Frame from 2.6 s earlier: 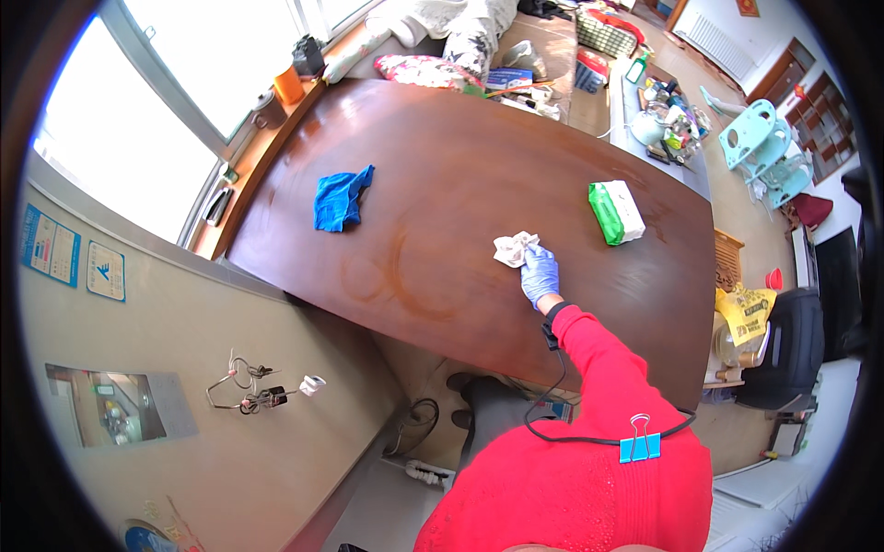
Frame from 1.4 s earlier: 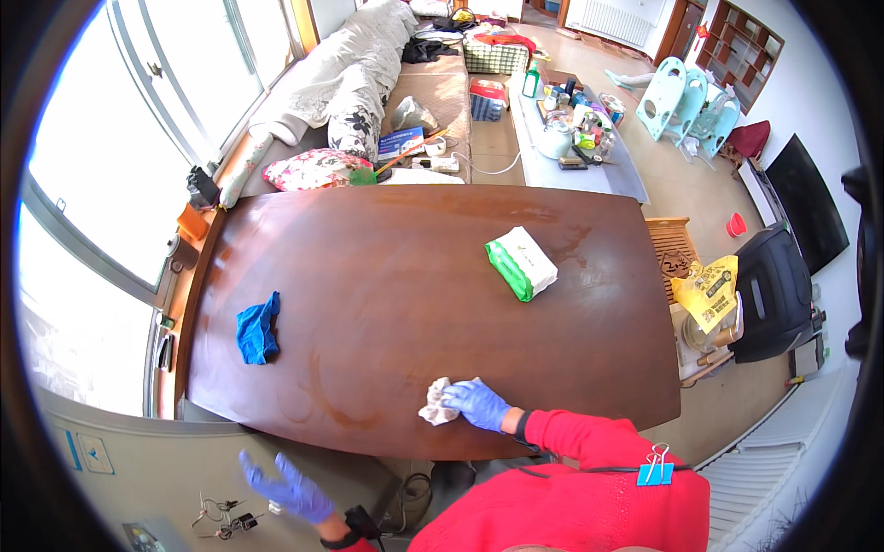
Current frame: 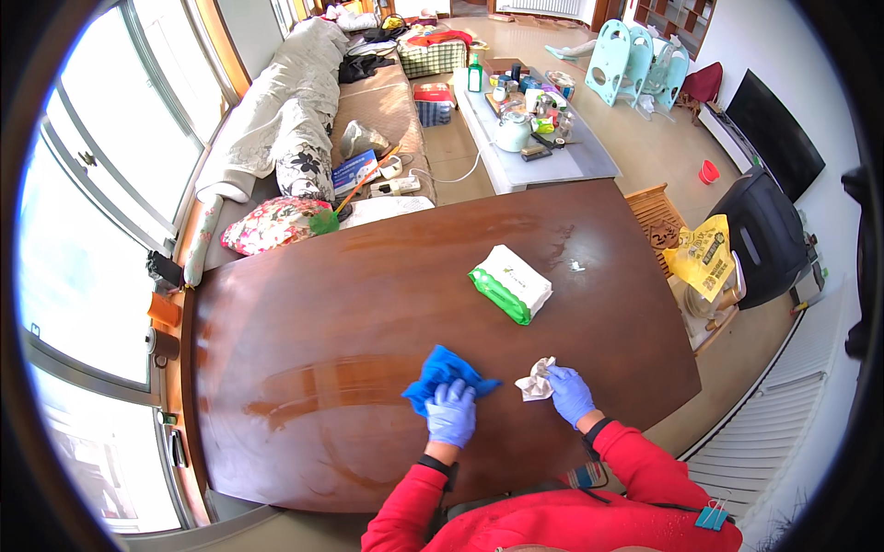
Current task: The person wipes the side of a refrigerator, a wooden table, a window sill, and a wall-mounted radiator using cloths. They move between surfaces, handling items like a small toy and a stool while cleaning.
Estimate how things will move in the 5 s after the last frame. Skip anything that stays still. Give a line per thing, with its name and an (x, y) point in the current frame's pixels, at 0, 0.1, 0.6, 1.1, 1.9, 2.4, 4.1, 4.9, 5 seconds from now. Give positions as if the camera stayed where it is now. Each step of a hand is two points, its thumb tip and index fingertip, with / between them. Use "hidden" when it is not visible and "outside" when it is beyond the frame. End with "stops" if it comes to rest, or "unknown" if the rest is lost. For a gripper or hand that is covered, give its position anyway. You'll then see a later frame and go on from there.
blue cloth: (445, 378) (473, 393) (385, 385) (521, 409) (539, 408) (575, 371) hidden (656, 382) (655, 379)
crumpled white wipe: (536, 379) (535, 380) (567, 402) (605, 435) (632, 481) (616, 521) (621, 530) (686, 506) (681, 506)
left hand: (467, 405)/(468, 391) (484, 419)/(489, 403) (409, 400)/(395, 384) (513, 436)/(522, 419) (523, 431)/(532, 413) (563, 392)/(569, 372) unknown
right hand: (556, 385)/(547, 378) (554, 384)/(545, 378) (587, 406)/(578, 398) (615, 445)/(616, 430) (625, 487)/(631, 479) (608, 526)/(615, 521) (615, 534)/(616, 530) (684, 516)/(683, 512) (684, 512)/(680, 506)

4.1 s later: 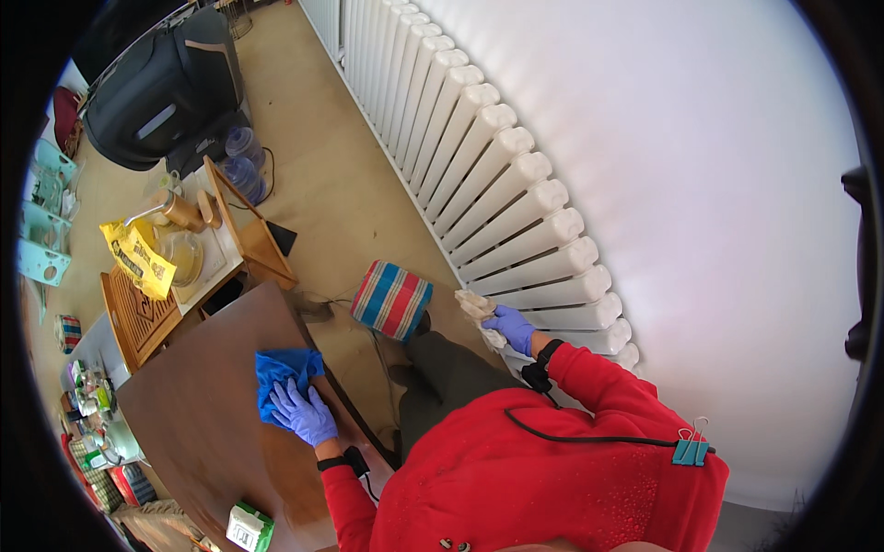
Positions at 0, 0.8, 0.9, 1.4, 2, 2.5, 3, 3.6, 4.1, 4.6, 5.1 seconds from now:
blue cloth: hidden (275, 362) (273, 358) (273, 361) (274, 359) (282, 364) (288, 365) (292, 368) (286, 372) stops
crumpled white wipe: (478, 312) (450, 250) (449, 251) (450, 241) (442, 237) (427, 218) (387, 185) (382, 169) (373, 150) (387, 137) (404, 140)
right hand: (483, 323)/(478, 315) (466, 256)/(459, 250) (460, 248)/(451, 249) (459, 239)/(456, 241) (452, 235)/(442, 236) (437, 216)/(433, 217) (395, 178)/(389, 182) (389, 162)/(387, 166) (379, 146)/(378, 149) (395, 132)/(387, 135) (410, 137)/(402, 139)

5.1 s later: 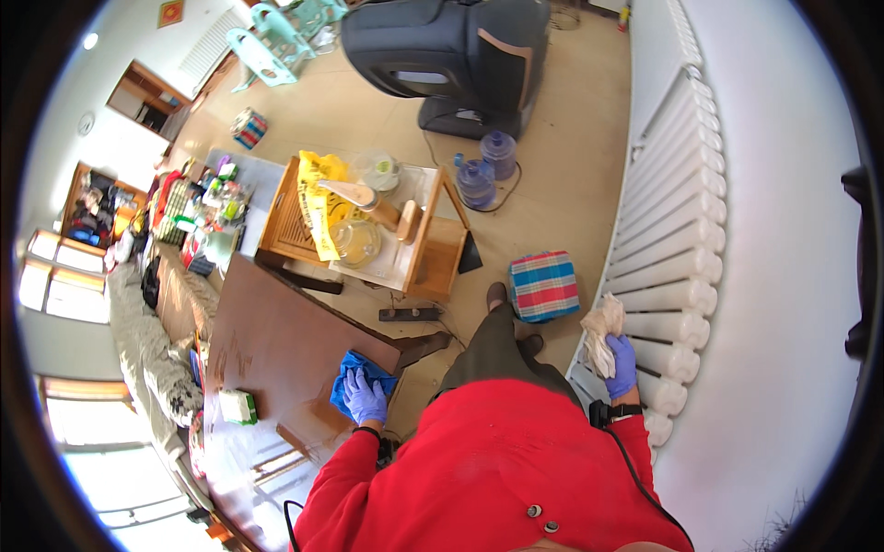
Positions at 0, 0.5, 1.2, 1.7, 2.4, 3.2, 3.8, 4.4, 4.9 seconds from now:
blue cloth: (359, 381) (354, 392) (354, 392) (354, 392) (374, 391) (421, 308) (688, 336) (655, 416) (637, 448)
crumpled white wipe: (602, 333) (604, 339) (608, 345) (603, 328) (582, 328) (580, 379) (576, 454) (559, 453) (531, 500)
left hand: (377, 383)/(359, 370) (398, 349)/(378, 337) (418, 284)/(416, 281) (420, 288)/(418, 285) (377, 382)/(356, 357) (418, 317)/(426, 292) (670, 337)/(695, 337) (641, 421)/(653, 426) (625, 440)/(638, 451)
right hand: (608, 337)/(603, 329) (611, 343)/(603, 334) (616, 347)/(609, 339) (610, 327)/(604, 319) (587, 329)/(584, 327) (581, 386)/(577, 386) (573, 461)/(580, 450) (552, 461)/(566, 451) (525, 507)/(540, 499)

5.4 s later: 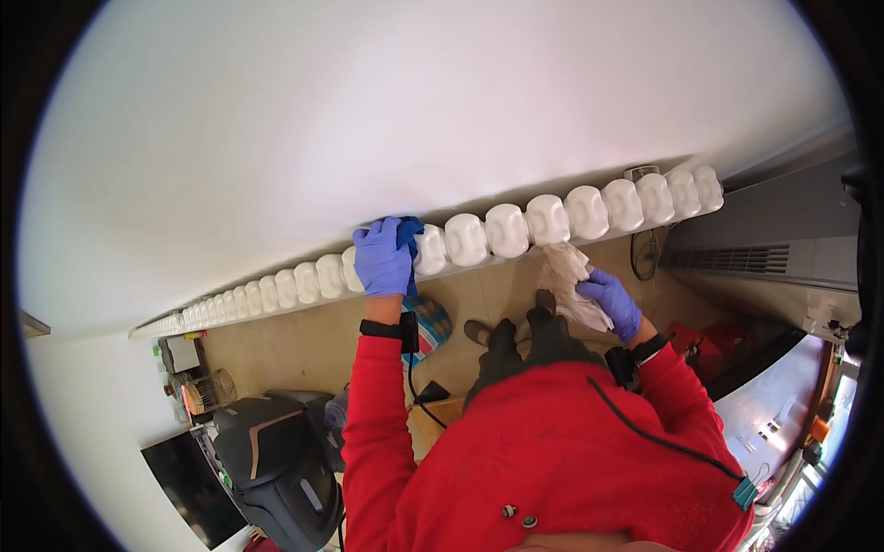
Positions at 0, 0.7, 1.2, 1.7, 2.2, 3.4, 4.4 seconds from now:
blue cloth: (405, 237) (482, 229) (461, 243) (542, 219) (547, 210) (659, 194) (384, 252)
crumpled white wipe: (570, 284) (628, 281) (661, 309) (649, 279) (518, 253) (404, 351) (381, 396)
left hand: (399, 240)/(399, 224) (474, 247)/(483, 223) (457, 250)/(458, 226) (539, 241)/(529, 196) (521, 280)/(515, 248) (400, 354)/(409, 339) (375, 402)/(371, 386)
right hand: (578, 291)/(565, 272) (637, 285)/(628, 274) (668, 314)/(663, 304) (656, 286)/(648, 274) (535, 273)/(526, 250) (655, 211)/(656, 192) (369, 283)/(353, 276)

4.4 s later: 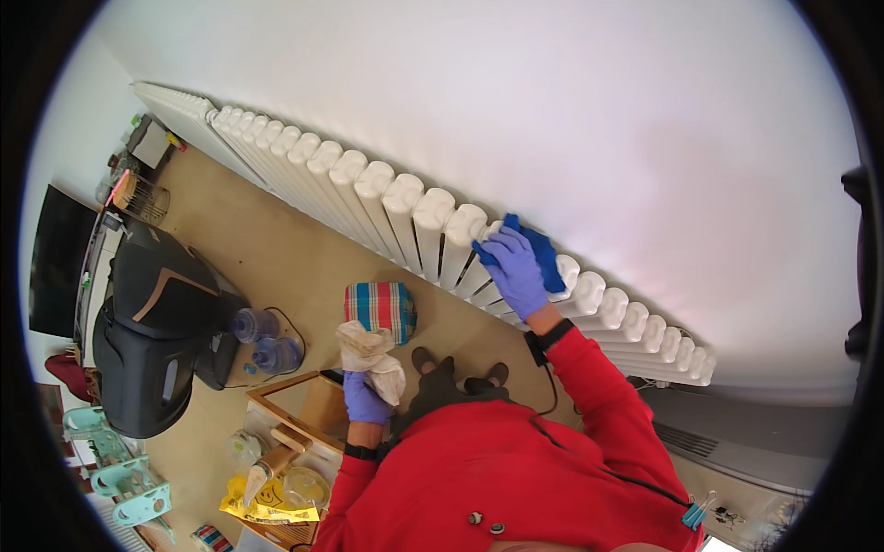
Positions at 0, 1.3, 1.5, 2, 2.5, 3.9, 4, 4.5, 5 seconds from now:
blue cloth: (528, 253) (444, 219) (419, 205) (340, 164) (341, 164) (252, 127) (248, 128) (202, 106) (211, 106)
crumpled white wipe: (370, 357) (333, 387) (329, 382) (265, 348) (234, 367) (182, 269) (179, 262) (156, 236) (144, 244)
left hand: (363, 359)/(364, 341) (325, 394)/(321, 379) (321, 390)/(318, 376) (256, 357)/(257, 342) (227, 373)/(228, 363) (175, 273)/(177, 269) (172, 265)/(175, 261) (150, 240)/(152, 237) (140, 249)/(142, 245)
right hand: (486, 262)/(482, 245) (441, 239)/(419, 210) (410, 222)/(389, 198) (333, 162)/(322, 144) (337, 169)/(326, 149) (253, 121)/(251, 111) (249, 121)/(247, 111) (206, 104)/(210, 93) (213, 98)/(214, 94)

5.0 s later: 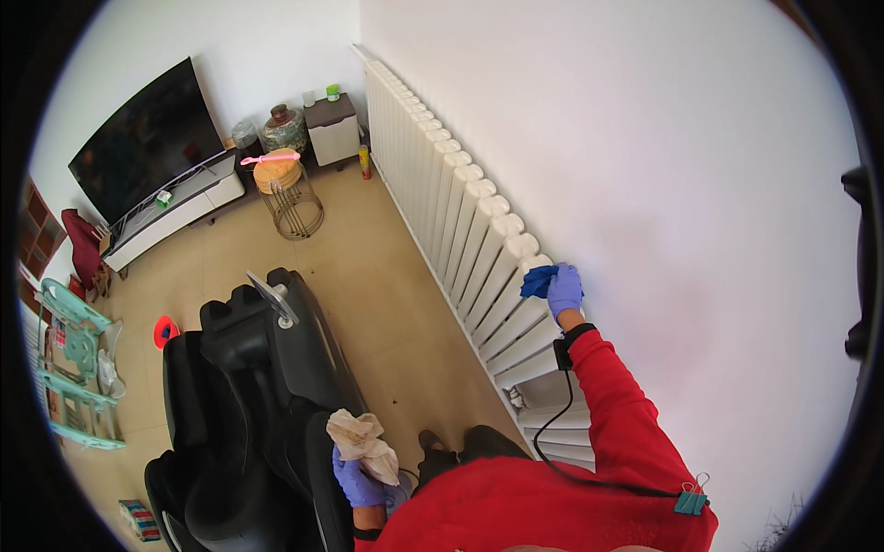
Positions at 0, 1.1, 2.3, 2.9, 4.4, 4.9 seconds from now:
blue cloth: (541, 282) (466, 181) (425, 120) (407, 105) (332, 108) (320, 124)
crumpled white wipe: (362, 442) (329, 312) (283, 199) (287, 169) (255, 156) (258, 167)
left hand: (355, 450)/(350, 430) (324, 314)/(317, 305) (277, 200)/(278, 200) (283, 168)/(283, 169) (253, 154)/(247, 161) (258, 164)/(250, 175)
right hand: (553, 275)/(555, 268) (474, 172)/(479, 169) (431, 112)/(434, 113) (411, 98)/(413, 96) (335, 101)/(331, 104) (318, 118)/(315, 122)

